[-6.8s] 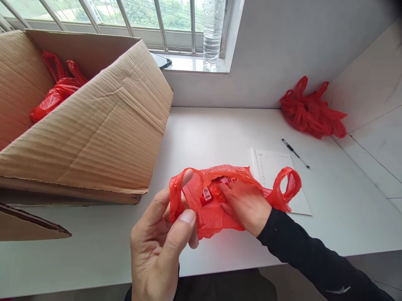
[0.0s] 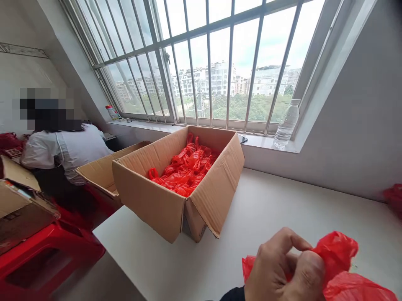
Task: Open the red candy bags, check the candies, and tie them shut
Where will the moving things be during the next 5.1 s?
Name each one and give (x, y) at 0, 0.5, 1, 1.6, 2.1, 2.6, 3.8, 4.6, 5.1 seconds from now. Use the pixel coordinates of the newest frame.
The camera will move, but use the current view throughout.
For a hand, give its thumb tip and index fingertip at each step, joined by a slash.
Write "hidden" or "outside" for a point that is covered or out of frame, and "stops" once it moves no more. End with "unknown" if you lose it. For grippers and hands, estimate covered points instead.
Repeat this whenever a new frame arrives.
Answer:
red plastic candy bag: hidden hidden outside (288, 288) (310, 280) (305, 279) (295, 281) (293, 282) (296, 298)

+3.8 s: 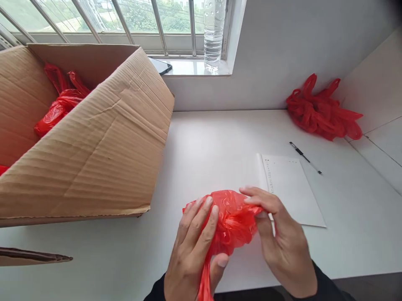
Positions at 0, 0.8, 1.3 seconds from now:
red plastic candy bag: (226, 222) (225, 223) (229, 230)
left hand: (220, 253)/(216, 212) (204, 237)/(215, 213) (201, 244)/(208, 222)
right hand: (255, 213)/(243, 204) (262, 211)/(253, 212) (269, 208)/(260, 210)

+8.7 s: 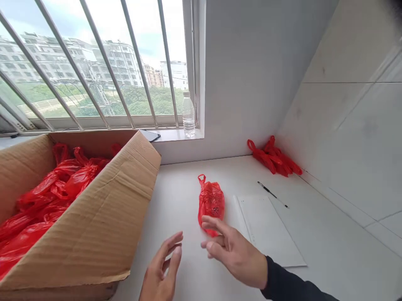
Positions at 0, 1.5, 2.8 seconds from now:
red plastic candy bag: (212, 203) (200, 277) (197, 268)
left hand: (183, 244)/(184, 232) (188, 263)/(190, 272) (173, 256)/(173, 259)
right hand: (210, 233)/(205, 215) (214, 258)/(215, 258) (231, 238)/(231, 243)

